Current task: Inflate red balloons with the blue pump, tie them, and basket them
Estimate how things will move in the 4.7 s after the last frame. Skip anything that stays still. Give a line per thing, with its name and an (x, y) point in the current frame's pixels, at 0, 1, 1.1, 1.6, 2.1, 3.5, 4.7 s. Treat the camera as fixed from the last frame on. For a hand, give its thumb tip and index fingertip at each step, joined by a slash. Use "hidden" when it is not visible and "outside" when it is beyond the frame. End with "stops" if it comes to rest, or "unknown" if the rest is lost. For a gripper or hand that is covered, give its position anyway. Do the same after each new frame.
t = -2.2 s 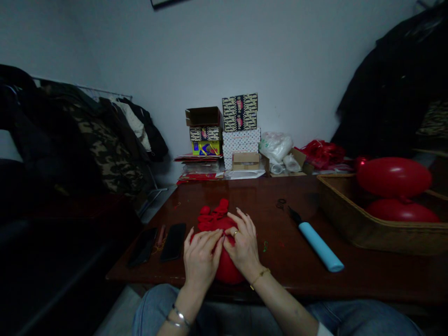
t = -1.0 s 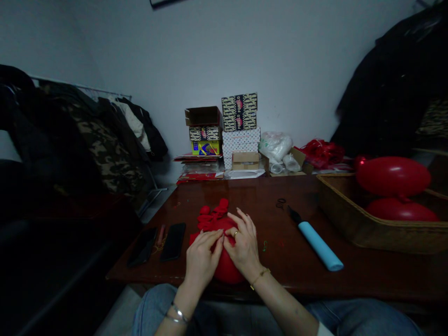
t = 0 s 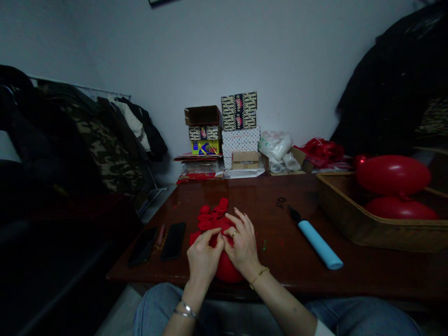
large inflated red balloon: (226, 254) (226, 250) (226, 249) (227, 250) (228, 250) (229, 246) (246, 216)
left hand: (218, 236)/(219, 231) (224, 243)/(223, 221) (229, 244)/(223, 218) (220, 234)/(225, 221) (221, 233)/(228, 223) (223, 243)/(218, 222) (234, 231)/(250, 214)
right hand: (228, 236)/(225, 238) (232, 235)/(224, 233) (230, 235)/(223, 234) (228, 236)/(222, 235) (234, 228)/(231, 232) (228, 274)/(235, 221) (255, 239)/(260, 207)

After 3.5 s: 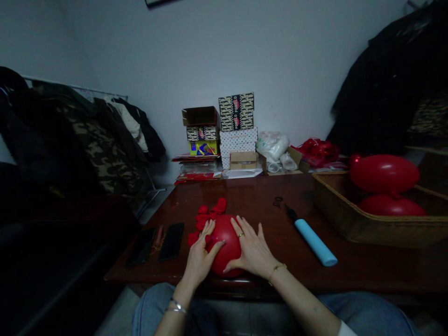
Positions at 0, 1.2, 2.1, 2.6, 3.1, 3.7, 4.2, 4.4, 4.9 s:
large inflated red balloon: (226, 245) (242, 215) (301, 196) (344, 180) (382, 174) (396, 179) (390, 181) stops
left hand: (221, 242)/(215, 221) (231, 230)/(246, 213) (288, 211)/(309, 195) (328, 195)/(355, 176) (368, 186)/(391, 167) (385, 193)/(393, 175) (386, 205)/(382, 181) (382, 204)/(377, 182) (363, 200)/(358, 178)
right hand: (225, 272)/(233, 220) (252, 237)/(256, 206) (307, 222)/(323, 190) (345, 205)/(378, 174) (379, 198)/(417, 166) (387, 203)/(415, 172) (389, 203)/(403, 177) (393, 200)/(400, 177) (385, 193)/(397, 170)

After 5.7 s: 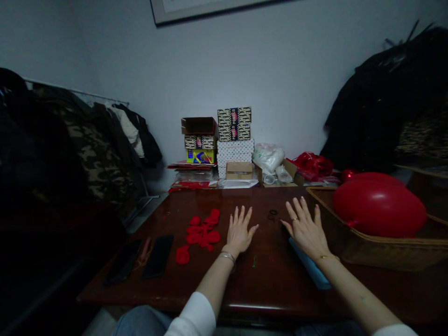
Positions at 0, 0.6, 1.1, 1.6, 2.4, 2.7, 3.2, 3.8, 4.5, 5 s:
small limp red balloon: (183, 255) (184, 252) (185, 249) (192, 243) (205, 232) (211, 239) (213, 243) (215, 234) (208, 231) (195, 224)
blue hand pump: (308, 261) (308, 261) (308, 261) (307, 257) (264, 244) (264, 246) (263, 247) (261, 249) (250, 260) (246, 261)
left hand: (257, 227)/(252, 209) (199, 243)/(192, 231) (187, 250)/(185, 245) unknown
right hand: (283, 222)/(287, 203) (248, 248)/(250, 230) (262, 249)/(264, 233) (293, 245)/(299, 235) (257, 247)/(251, 232) (258, 250)/(251, 233) (257, 253)/(249, 235) (254, 251)/(250, 234) (245, 263)/(245, 243) (250, 270)/(250, 253)

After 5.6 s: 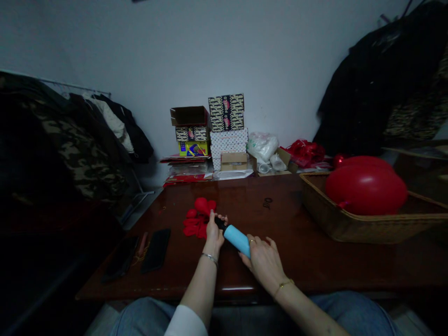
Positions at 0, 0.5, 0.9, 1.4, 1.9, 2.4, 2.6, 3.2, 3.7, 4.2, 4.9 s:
blue hand pump: (245, 245) (247, 249) (254, 254) (247, 246) (256, 255) (247, 243) (247, 242) (249, 249) (256, 252) (245, 245) (252, 250)
left hand: (213, 211)/(216, 216) (212, 207)/(213, 213) (206, 205)/(209, 210) (217, 207)/(220, 213) (206, 204)/(211, 210) (218, 207)/(223, 213) (214, 206)/(223, 213) (212, 206)/(215, 213) (212, 207)/(216, 214) (217, 210)/(219, 217) (210, 210)/(216, 215)
right hand: (245, 252)/(248, 238) (248, 257)/(253, 248) (256, 261)/(259, 251) (246, 250)/(249, 233) (255, 259)/(257, 244) (246, 245)/(251, 239) (245, 245)/(252, 239) (247, 253)/(253, 244) (255, 255)/(258, 240) (244, 248)/(248, 239) (252, 253)/(254, 240)

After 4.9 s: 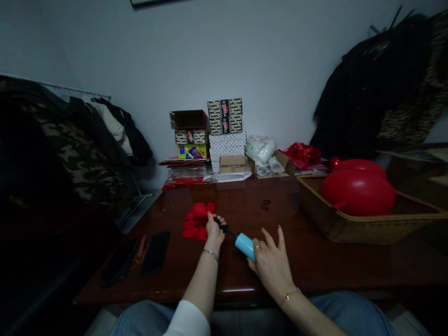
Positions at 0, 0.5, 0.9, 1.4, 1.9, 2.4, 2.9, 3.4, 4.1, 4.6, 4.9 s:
blue hand pump: (251, 251) (245, 249) (256, 258) (248, 248) (246, 249) (245, 249) (257, 256) (244, 246) (256, 256) (243, 249) (251, 257)
right hand: (250, 254)/(253, 241) (244, 253)/(248, 242) (256, 265)/(261, 250) (246, 251)/(250, 243) (240, 255)/(246, 248) (242, 256)/(249, 244) (255, 261)/(261, 250) (243, 251)/(248, 241) (254, 261)/(260, 250) (241, 253)/(247, 244) (248, 263)/(254, 248)

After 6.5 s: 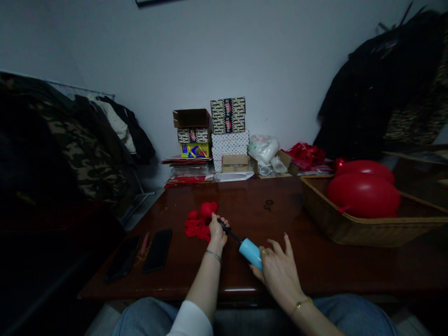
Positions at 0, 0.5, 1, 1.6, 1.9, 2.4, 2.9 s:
blue hand pump: (255, 257) (248, 247) (247, 248) (246, 247) (255, 258) (254, 255) (247, 252)
right hand: (253, 261)/(259, 251) (243, 252)/(252, 246) (241, 254)/(250, 250) (243, 254)/(250, 245) (253, 265)/(259, 251) (251, 260)/(257, 250) (244, 258)/(251, 246)

